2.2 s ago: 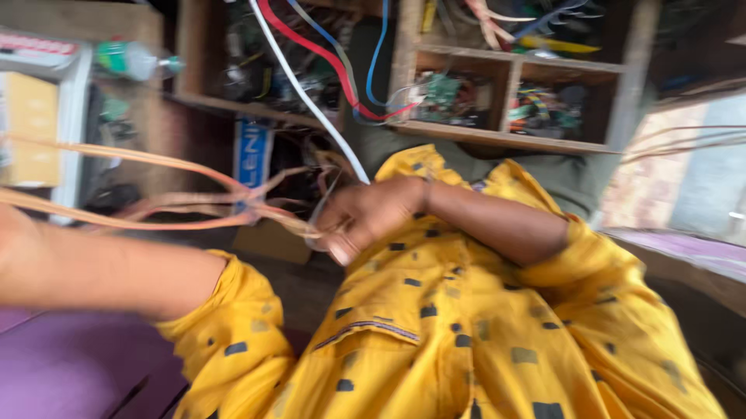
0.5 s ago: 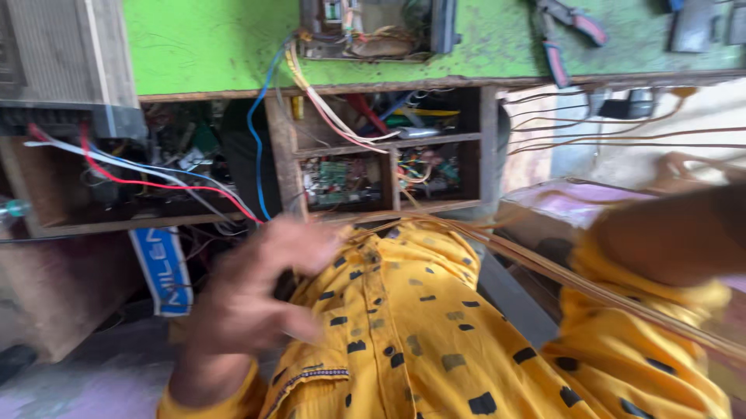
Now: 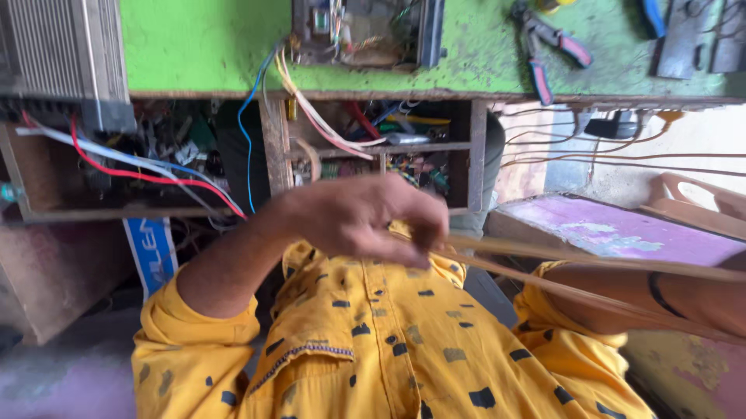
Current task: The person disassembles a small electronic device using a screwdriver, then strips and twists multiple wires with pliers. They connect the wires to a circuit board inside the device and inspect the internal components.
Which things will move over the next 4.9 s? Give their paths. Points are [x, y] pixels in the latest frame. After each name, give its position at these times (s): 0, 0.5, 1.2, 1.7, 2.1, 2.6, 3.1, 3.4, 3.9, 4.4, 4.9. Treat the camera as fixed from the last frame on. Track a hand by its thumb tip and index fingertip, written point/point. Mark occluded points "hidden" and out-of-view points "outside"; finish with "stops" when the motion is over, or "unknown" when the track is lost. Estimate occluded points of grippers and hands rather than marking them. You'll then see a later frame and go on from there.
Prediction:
long tan twin cable: [513, 256] [470, 291] [441, 256] [425, 214] [462, 226] [402, 212] [397, 226] [397, 229] stops
cream and pink wire bundle: [311, 114] [311, 114] [311, 114] [311, 114] [311, 114] [328, 112] [322, 119] stops
left hand: [430, 260]/[424, 249] [340, 304]/[337, 301] [438, 233]/[438, 243] [401, 209]/[394, 210] [383, 189]/[389, 175] [358, 169]/[356, 163] [383, 182]/[385, 180] [380, 184]/[385, 181] [380, 183]/[388, 182] [379, 183]/[385, 182] [374, 183]/[373, 175]

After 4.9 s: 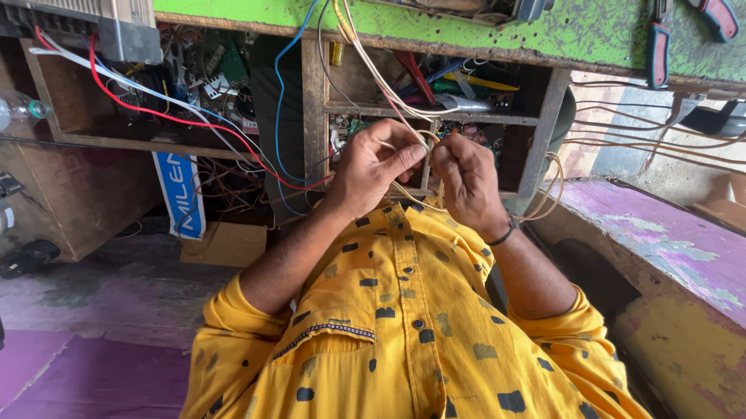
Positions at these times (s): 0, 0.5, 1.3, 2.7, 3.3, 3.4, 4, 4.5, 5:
long tan twin cable: [429, 205] [445, 207] [466, 199] [418, 188] [533, 207] [534, 208] [446, 197] [423, 195] [425, 196]
wire stripping pliers with red and blue handles: [678, 23] [678, 23] [678, 23] [446, 154] [433, 156] [427, 150] [669, 52] [685, 16] [685, 16]
cream and pink wire bundle: [380, 81] [370, 82] [366, 70] [360, 70] [359, 65] [356, 61] [347, 49] [362, 58] [347, 65]
left hand: [418, 151]/[418, 142] [416, 170]/[415, 159] [417, 144]/[419, 121] [418, 136]/[420, 123] [414, 126]/[412, 122] [409, 122]/[412, 123] [379, 120]/[387, 115] [355, 116]/[372, 119] [388, 146]/[390, 129]
right hand: [437, 149]/[439, 159] [449, 119]/[448, 108] [628, 29]/outside [436, 163]/[445, 130] [422, 186]/[417, 168] [421, 191]/[417, 167] [625, 53]/[669, 41] [433, 145]/[433, 130] [427, 171]/[428, 159]

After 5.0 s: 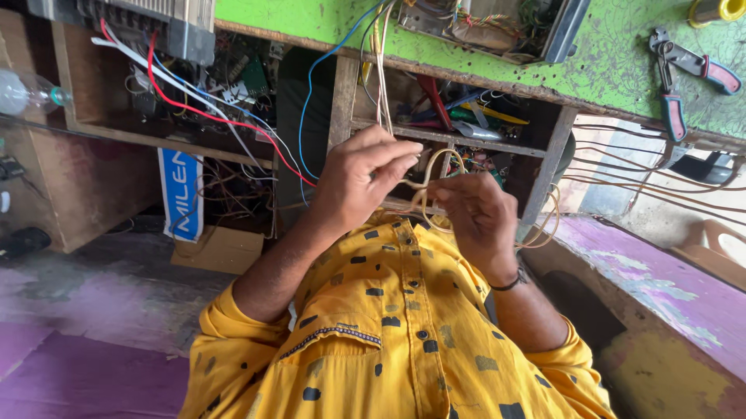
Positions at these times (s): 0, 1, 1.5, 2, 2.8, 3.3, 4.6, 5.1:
long tan twin cable: [434, 215] [451, 226] [450, 226] [453, 215] [449, 225] [455, 236] stops
cream and pink wire bundle: [382, 87] [386, 103] [386, 104] [385, 95] [416, 70] [436, 71] [407, 109] [407, 109]
left hand: [409, 165]/[412, 149] [422, 166]/[425, 161] [428, 162]/[425, 157] [399, 168]/[399, 116] [375, 138]/[376, 116] [328, 142]/[323, 116] [291, 93]/[289, 78] outside
right hand: [441, 191]/[444, 181] [428, 173]/[436, 160] [442, 150]/[439, 172] [460, 137]/[471, 148] [475, 107]/[482, 102] [472, 120]/[465, 118] [734, 150]/[696, 154] [570, 50]/[573, 56]

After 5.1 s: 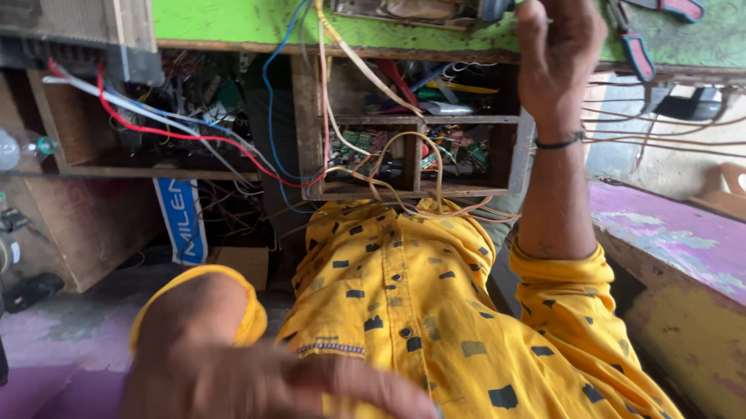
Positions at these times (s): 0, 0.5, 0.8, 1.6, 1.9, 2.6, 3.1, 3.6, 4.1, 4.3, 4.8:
open black audio device with circuit board: [420, 12] [424, 5] outside outside outside outside outside outside outside outside outside
right hand: [523, 2]/[528, 8] [486, 20]/[493, 18] [480, 11]/outside [415, 47]/outside [475, 32]/[494, 34] [512, 12]/[511, 49] [447, 25]/[483, 36] [409, 65]/[459, 25] [396, 67]/[449, 43] [399, 63]/[450, 50] [395, 66]/[454, 25]

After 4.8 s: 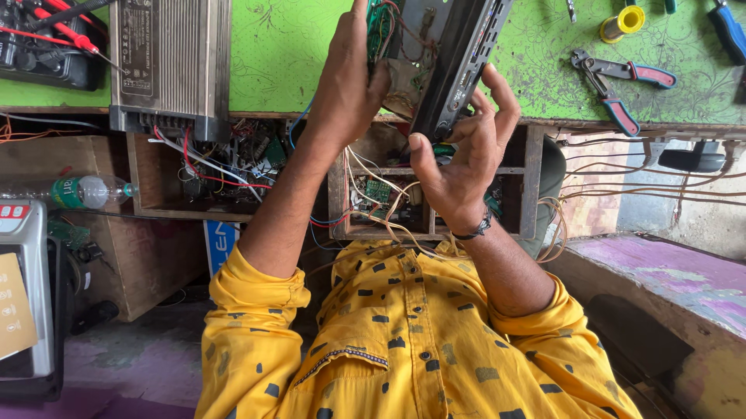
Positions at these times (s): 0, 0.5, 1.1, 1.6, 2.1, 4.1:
open black audio device with circuit board: [434, 61] [426, 61] [420, 66] [413, 67] [421, 64] [447, 33]
left hand: [384, 66]/outside [365, 83]/outside [366, 82]/[347, 4] [362, 81]/[340, 7] [367, 60]/outside [378, 2]/[367, 0]
right hand: [412, 133]/[455, 105] [418, 136]/[461, 97] [406, 139]/[444, 139] [396, 144]/[432, 145] [397, 140]/[435, 143] [494, 54]/[532, 31]

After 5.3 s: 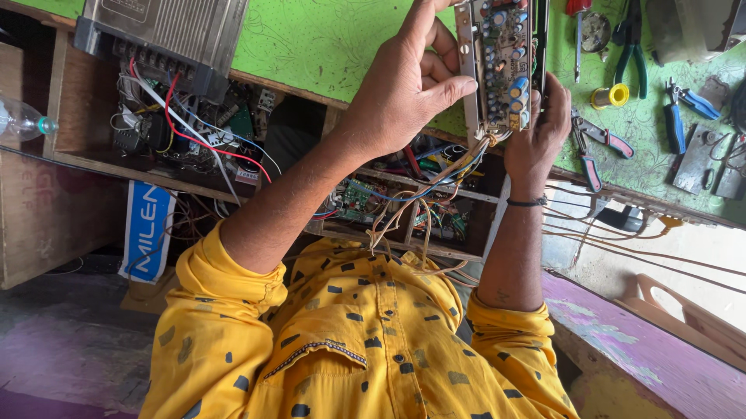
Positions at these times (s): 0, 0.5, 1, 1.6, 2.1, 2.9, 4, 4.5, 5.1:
long tan twin cable: [423, 258] [423, 258] [423, 258] [423, 258] [408, 210] [425, 246] [411, 260] [411, 260] [397, 246]
open black audio device with circuit board: [504, 64] [471, 59] [469, 85] [480, 111] stops
cream and pink wire bundle: [437, 180] [437, 180] [437, 180] [437, 180] [384, 141] [374, 150] stops
red wire: [221, 150] [221, 150] [221, 150] [221, 150] [221, 150] [221, 150] [199, 104] [203, 110] [203, 110]
thin blue wire: [402, 196] [402, 196] [402, 196] [402, 196] [402, 196] [402, 196] [277, 115] [287, 119] [287, 119]
left hand: [471, 80]/outside [415, 46]/outside unknown
right hand: [533, 90]/[542, 73] [522, 88]/[539, 70] [541, 90]/[536, 98] [546, 107]/[542, 118] [389, 213]/[382, 202] [362, 242]/[362, 229] [299, 265]/[304, 243] [325, 268]/[325, 245] [388, 234]/[392, 226]

